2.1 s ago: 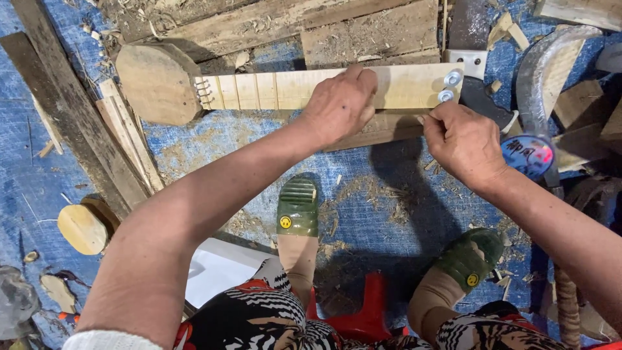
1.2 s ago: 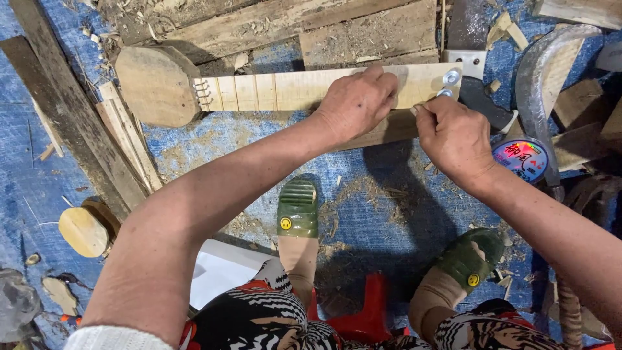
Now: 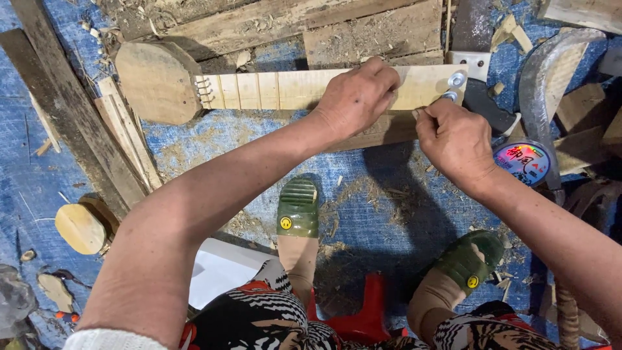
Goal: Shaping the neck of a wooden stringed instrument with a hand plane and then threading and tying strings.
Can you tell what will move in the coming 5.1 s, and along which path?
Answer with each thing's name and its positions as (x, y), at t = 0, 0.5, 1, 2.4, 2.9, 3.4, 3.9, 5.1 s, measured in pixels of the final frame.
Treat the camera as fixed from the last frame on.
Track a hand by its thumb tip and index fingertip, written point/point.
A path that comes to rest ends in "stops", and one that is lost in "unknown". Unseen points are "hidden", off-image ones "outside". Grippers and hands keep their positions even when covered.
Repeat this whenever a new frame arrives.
thin clear string: (417, 110) (415, 109) (414, 106) (428, 108) (430, 115) (435, 56) (438, 57) hidden
left hand: (389, 94)/(389, 84) (396, 87)/(397, 81) (411, 75)/(419, 66) (421, 68)/(416, 67) (415, 65)/(411, 59) (414, 58)/(410, 57) (407, 54)/(402, 56) (394, 71)/(392, 66)
right hand: (427, 115)/(433, 121) (425, 112)/(431, 119) (425, 111)/(429, 116) (435, 120)/(438, 111) (439, 124)/(439, 117) (449, 54)/(444, 49) (457, 53)/(456, 47) (462, 141)/(440, 138)

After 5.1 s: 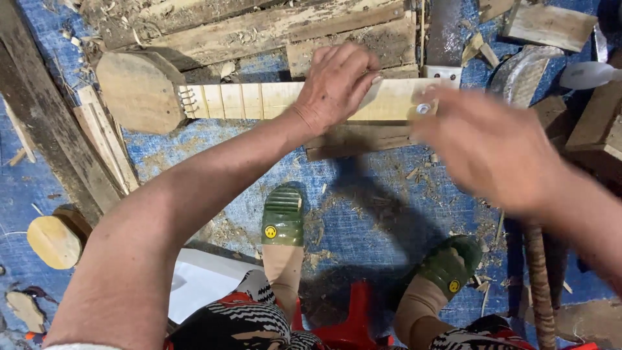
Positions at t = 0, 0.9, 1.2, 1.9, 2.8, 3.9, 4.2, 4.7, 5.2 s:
thin clear string: hidden hidden hidden (408, 135) (413, 123) (411, 117) (409, 116) (412, 119) (413, 121)
left hand: (375, 75)/(373, 71) (366, 135)/(361, 137) (345, 174)/(347, 172) (388, 142)/(397, 138) (416, 125)/(416, 129) (398, 117)/(398, 120) (386, 107)/(386, 102) (381, 98)/(381, 91) (383, 93)/(375, 88)
right hand: (439, 140)/(420, 137) (474, 85)/(470, 80) (476, 91)/(472, 88) (425, 140)/(421, 129) (414, 143)/(410, 132) (420, 128)/(424, 120) (422, 123)/(426, 120) (423, 128)/(426, 125) (427, 130)/(428, 130)

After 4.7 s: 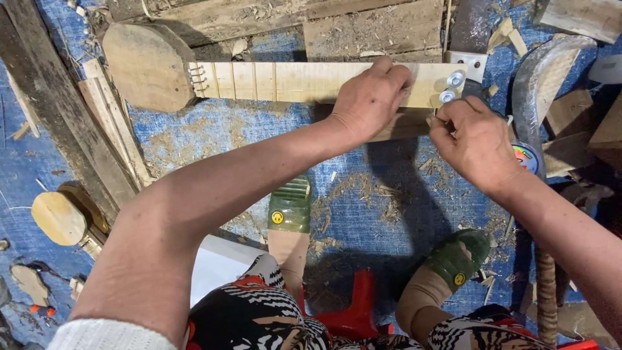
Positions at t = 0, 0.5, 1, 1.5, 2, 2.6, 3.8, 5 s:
left hand: (400, 91)/(400, 83) (401, 85)/(394, 80) (404, 114)/(408, 103) (411, 124)/(415, 118) (412, 118)/(411, 119) (415, 111)/(411, 114) (393, 93)/(393, 84) (393, 90)/(386, 85)
right hand: (441, 125)/(445, 122) (445, 127)/(446, 127) (446, 127)/(445, 121) (446, 125)/(445, 119) (430, 124)/(424, 115) (428, 123)/(428, 112) (437, 127)/(439, 126) (440, 118)/(443, 118)

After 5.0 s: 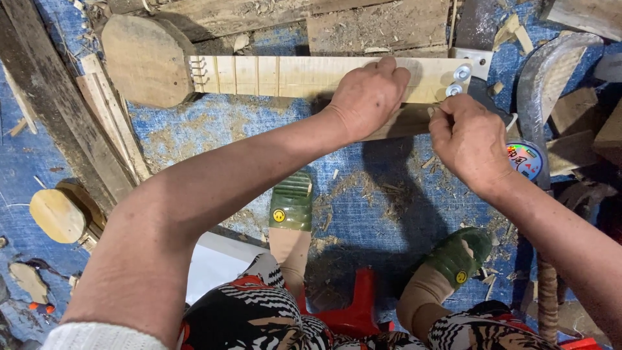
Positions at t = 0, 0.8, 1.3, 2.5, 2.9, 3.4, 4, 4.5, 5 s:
left hand: (395, 87)/(389, 82) (404, 87)/(400, 83) (413, 64)/(424, 54) (432, 61)/(428, 64) (428, 57)/(426, 53) (417, 49)/(419, 51) (415, 76)/(421, 59) (420, 73)/(421, 60) (424, 92)/(421, 62)
right hand: (443, 116)/(446, 116) (439, 115)/(445, 117) (436, 109)/(445, 112) (438, 112)/(442, 99) (441, 115)/(441, 101) (444, 119)/(440, 99) stops

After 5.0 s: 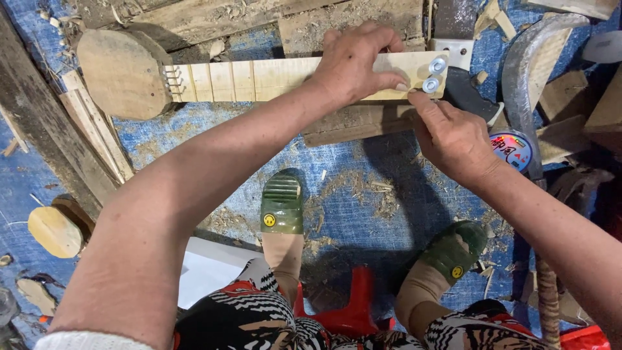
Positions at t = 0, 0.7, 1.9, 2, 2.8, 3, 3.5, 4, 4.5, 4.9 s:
thin clear string: (410, 91) (428, 92) (416, 105) (417, 105) (418, 76) (430, 75) (447, 95) (420, 103) (428, 76) (459, 86)
left hand: (403, 87)/(397, 57) (400, 84)/(391, 57) (395, 75)/(387, 48) (394, 72)/(387, 51) (388, 67)/(383, 57) (386, 66)/(382, 59) (386, 68)/(381, 57) (384, 69)/(381, 56) (382, 68)/(378, 57) (381, 68)/(376, 57)
right hand: (422, 119)/(414, 92) (438, 94)/(437, 89) (428, 114)/(428, 100) (423, 113)/(426, 103) (435, 68)/(433, 65) (447, 69)/(445, 66) (464, 94)/(462, 91) (430, 119)/(426, 104) (442, 66)/(445, 63) (478, 79)/(478, 81)

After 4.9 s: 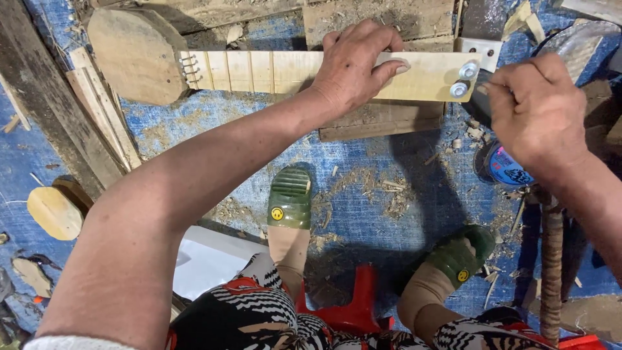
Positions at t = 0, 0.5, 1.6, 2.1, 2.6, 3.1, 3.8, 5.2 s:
wooden stringed instrument with long pale neck: (277, 72) (274, 74) (275, 73) (277, 73) (279, 73) (288, 69) (294, 67) (251, 105)
thin clear string: (479, 87) (455, 113) (454, 111) (440, 113) (502, 84) hidden hidden hidden
left hand: (401, 64)/(396, 53) (400, 66)/(397, 53) (396, 67)/(396, 51) (386, 66)/(384, 50) (369, 68)/(366, 51) (250, 96)/(266, 99) (233, 74)/(245, 76) (243, 91)/(238, 91)
right hand: (500, 81)/(500, 83) (464, 118)/(465, 112) (466, 112)/(470, 114) (450, 115)/(453, 109) (512, 87)/(517, 77) (508, 63)/(498, 45) (497, 79)/(492, 66) (405, 186)/(404, 182)

